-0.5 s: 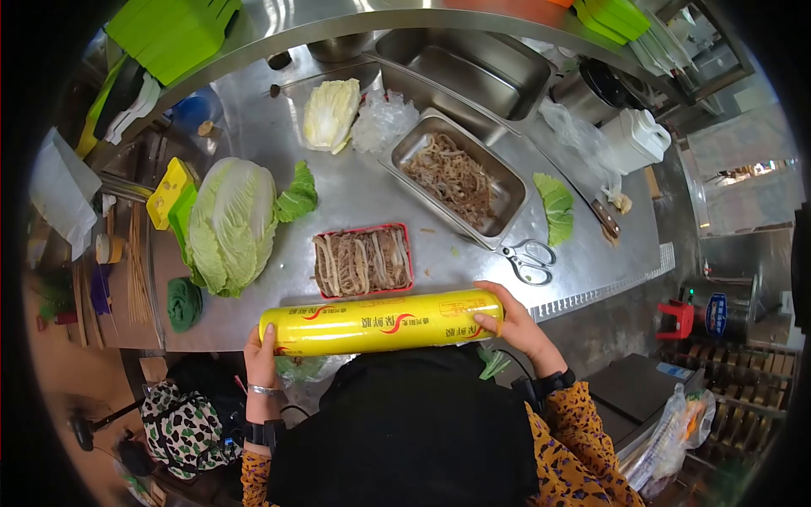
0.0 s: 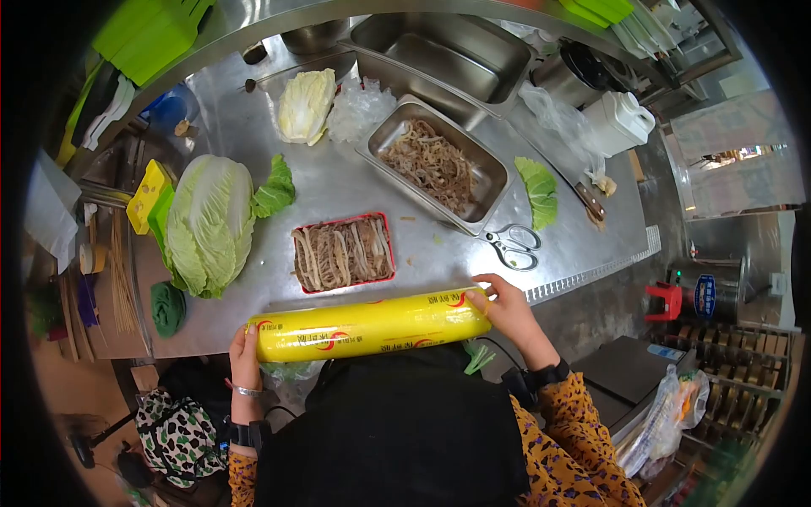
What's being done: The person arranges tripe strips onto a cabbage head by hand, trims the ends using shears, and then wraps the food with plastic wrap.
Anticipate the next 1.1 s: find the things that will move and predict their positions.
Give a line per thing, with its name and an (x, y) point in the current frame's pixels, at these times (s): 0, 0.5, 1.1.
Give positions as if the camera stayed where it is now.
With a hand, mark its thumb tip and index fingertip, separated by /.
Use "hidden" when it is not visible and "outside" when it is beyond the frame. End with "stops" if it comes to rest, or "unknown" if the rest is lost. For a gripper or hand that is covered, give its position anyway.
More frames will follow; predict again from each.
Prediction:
left hand: (251, 327)/(262, 323) (252, 326)/(265, 323) (309, 354)/(306, 323)
right hand: (468, 303)/(476, 285) (458, 321)/(464, 318) (458, 371)/(453, 364)

